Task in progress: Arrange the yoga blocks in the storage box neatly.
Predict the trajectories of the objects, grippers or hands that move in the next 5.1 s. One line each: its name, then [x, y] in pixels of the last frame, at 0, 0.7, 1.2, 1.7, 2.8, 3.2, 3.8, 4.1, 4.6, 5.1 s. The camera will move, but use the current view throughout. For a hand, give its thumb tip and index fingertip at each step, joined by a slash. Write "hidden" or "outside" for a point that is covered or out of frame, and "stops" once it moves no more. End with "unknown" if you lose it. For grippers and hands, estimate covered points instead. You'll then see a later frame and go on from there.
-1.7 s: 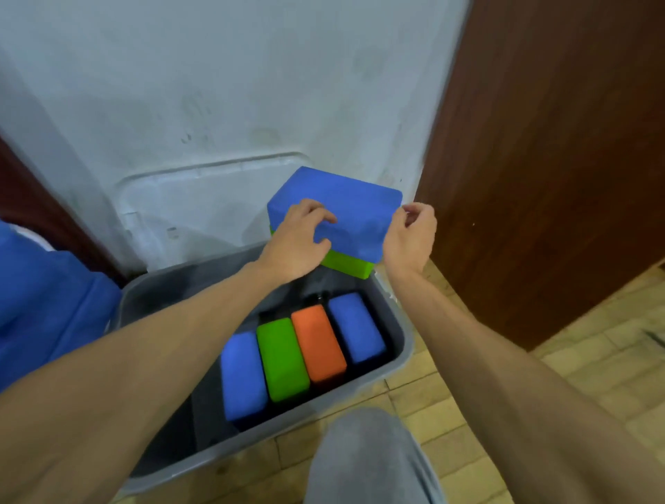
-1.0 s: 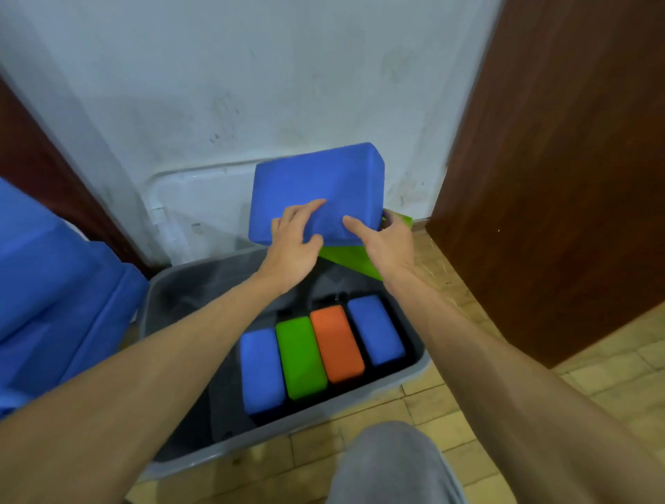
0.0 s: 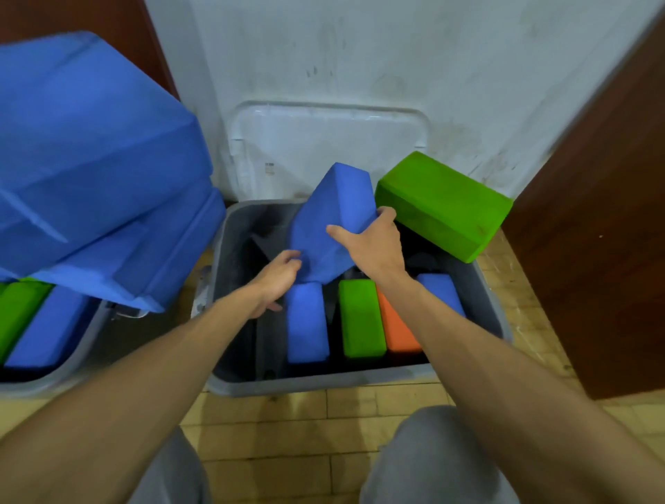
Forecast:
blue yoga block: [332, 218] [326, 224] [322, 238] [317, 244] [316, 252] stops
green yoga block: [445, 205] [445, 205] [445, 205] [445, 205] [445, 205] [459, 197] [370, 191] [294, 229] [253, 317] [278, 328]
blue yoga block: [306, 322] [327, 322] [322, 325] stops
left hand: [300, 264]/[304, 254] [317, 309]/[309, 290] [308, 233]/[307, 240] [313, 255]/[309, 254] [414, 250]/[435, 211] [417, 248]/[431, 209] [354, 203]/[347, 181] [290, 215]/[280, 207] [260, 288]/[259, 303] [282, 333]/[269, 332]
right hand: [327, 225]/[375, 210] [308, 230]/[356, 222] [313, 248]/[341, 242] [318, 260]/[332, 247] [481, 227]/[474, 263] [470, 220]/[477, 249] [379, 215]/[399, 212] [308, 199]/[345, 203] [262, 307]/[282, 305] [300, 338]/[304, 331]

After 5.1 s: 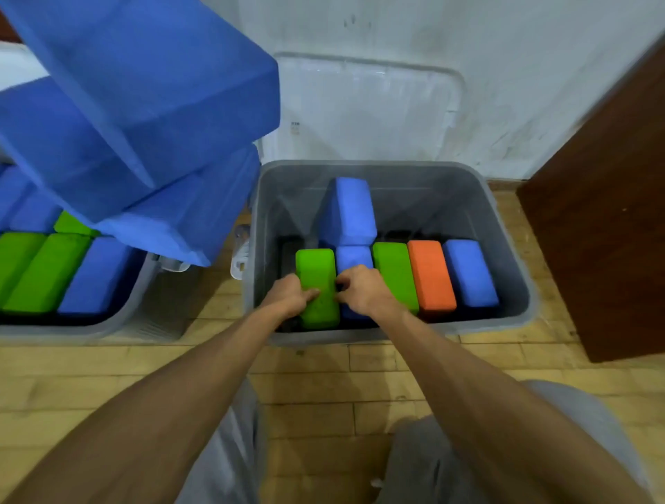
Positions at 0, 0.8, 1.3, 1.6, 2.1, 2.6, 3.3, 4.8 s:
blue yoga block: [151, 83] [151, 83] [165, 59] [210, 10] [371, 83] [327, 179] [316, 201] [319, 202]
blue yoga block: [68, 156] [68, 156] [68, 156] [68, 156] [68, 156] [68, 156] [68, 156] [140, 92]
left hand: [319, 291]/[303, 291] [324, 204]/[336, 198] [207, 120]/[164, 53] outside [379, 60]/[362, 82] [321, 171]/[319, 166] [310, 196]/[300, 199] [120, 159]/[97, 73]
right hand: [337, 296]/[339, 290] [323, 155]/[313, 169] [219, 64]/[215, 94] outside [412, 41]/[398, 52] [337, 152]/[343, 156] [329, 197]/[338, 197] [209, 47]/[237, 82]

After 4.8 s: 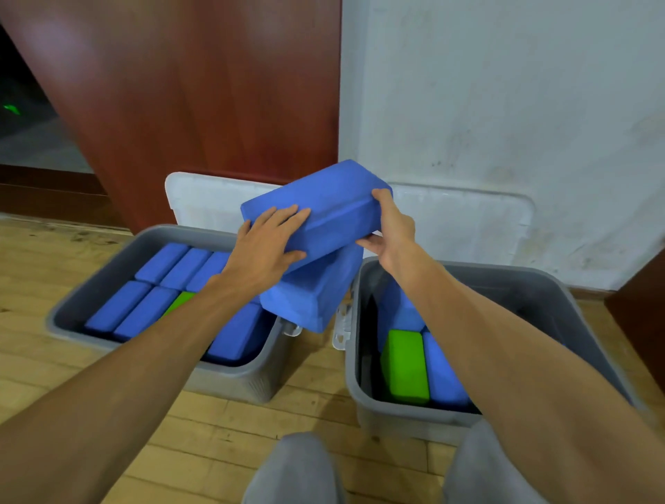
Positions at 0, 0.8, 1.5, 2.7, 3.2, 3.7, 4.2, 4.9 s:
blue yoga block: [317, 213] [591, 236] [516, 271] [476, 302] stops
blue yoga block: [310, 288] [310, 288] [310, 288] [310, 288] [316, 257] [312, 257] [366, 204] [571, 267]
left hand: [302, 251]/[303, 205] [559, 220]/[550, 228] [515, 263]/[487, 272] [440, 268]/[452, 262] [306, 262]/[313, 248] [305, 264]/[307, 248] [365, 216]/[356, 204] [574, 249]/[543, 253]
right hand: [367, 192]/[372, 208] [611, 212]/[588, 217] [528, 262]/[518, 259] [458, 283]/[451, 274] [334, 267]/[335, 283] [330, 267]/[331, 281] [385, 207]/[394, 215] [586, 247]/[576, 250]

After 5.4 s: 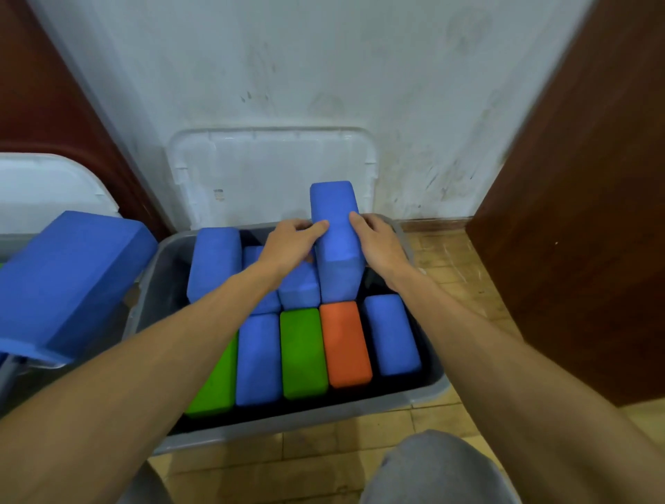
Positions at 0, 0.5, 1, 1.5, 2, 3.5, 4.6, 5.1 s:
blue yoga block: [337, 237] [333, 251] [355, 256] [355, 256] [355, 256] [379, 259] [331, 249] [340, 244]
blue yoga block: [68, 283] [68, 283] [68, 283] [98, 271] [81, 260] [472, 184] [378, 235] [374, 250]
left hand: [326, 219]/[325, 230] [323, 242]/[316, 251] [155, 272]/[176, 257] [24, 355]/[19, 303] [34, 344]/[10, 276] [387, 244]/[406, 229] [323, 273]/[334, 245] [352, 262]/[346, 247]
right hand: [348, 210]/[347, 221] [340, 236]/[347, 253] [231, 267]/[225, 258] [51, 321]/[88, 313] [29, 278]/[88, 271] [508, 168]/[518, 156] [393, 209]/[402, 189] [384, 238]/[385, 225]

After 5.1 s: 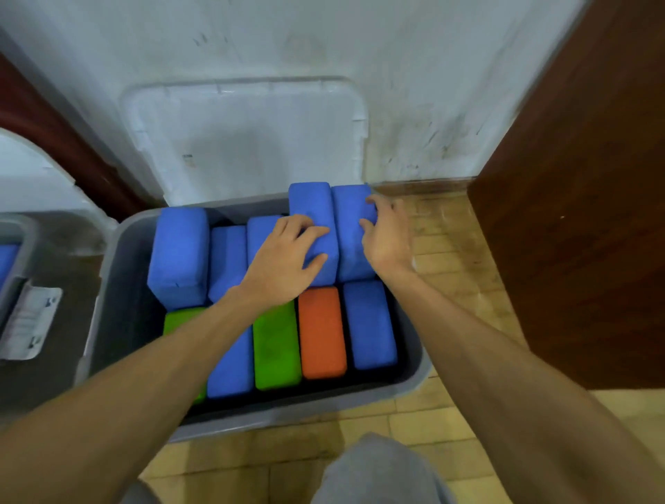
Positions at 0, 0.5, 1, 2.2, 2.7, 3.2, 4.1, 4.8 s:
blue yoga block: [180, 256] [180, 256] [180, 254] [189, 269] [183, 268] stops
blue yoga block: [313, 229] [307, 235] [307, 238] [307, 238] [307, 238] [310, 238] [306, 246] [309, 249]
blue yoga block: [354, 231] [345, 229] [356, 233] [356, 233] [356, 233] [354, 218] [344, 235] [344, 242]
left hand: [323, 253]/[320, 232] [313, 258]/[315, 237] [172, 271]/[173, 243] [188, 281]/[176, 268] [209, 274]/[202, 239] [293, 259]/[284, 221] [277, 271]/[296, 237] [299, 283]/[302, 251]
right hand: [365, 219]/[367, 203] [354, 217]/[351, 207] [233, 280]/[228, 250] [203, 282]/[220, 282] [253, 257]/[240, 239] [316, 255]/[329, 222] [324, 270]/[323, 242] [354, 281]/[351, 249]

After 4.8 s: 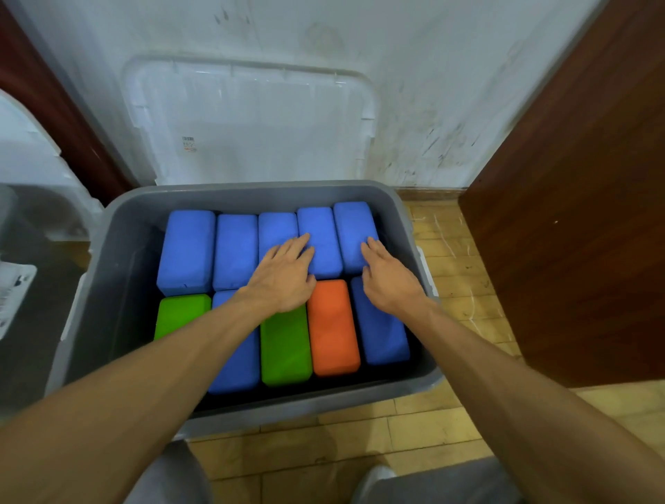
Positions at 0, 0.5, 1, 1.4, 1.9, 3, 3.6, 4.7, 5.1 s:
left hand: [312, 271]/[315, 238] [343, 296]/[331, 247] [343, 299]/[335, 252] [293, 278]/[298, 249] [186, 280]/[175, 246] [205, 279]/[195, 250] [336, 307]/[327, 260] [325, 309]/[321, 259] [273, 317]/[241, 259]
right hand: [368, 271]/[364, 239] [365, 278]/[369, 239] [360, 284]/[367, 239] [355, 278]/[360, 240] [203, 296]/[202, 246] [282, 264]/[279, 234] [358, 277]/[358, 240] [344, 286]/[349, 251] [349, 291]/[354, 251]

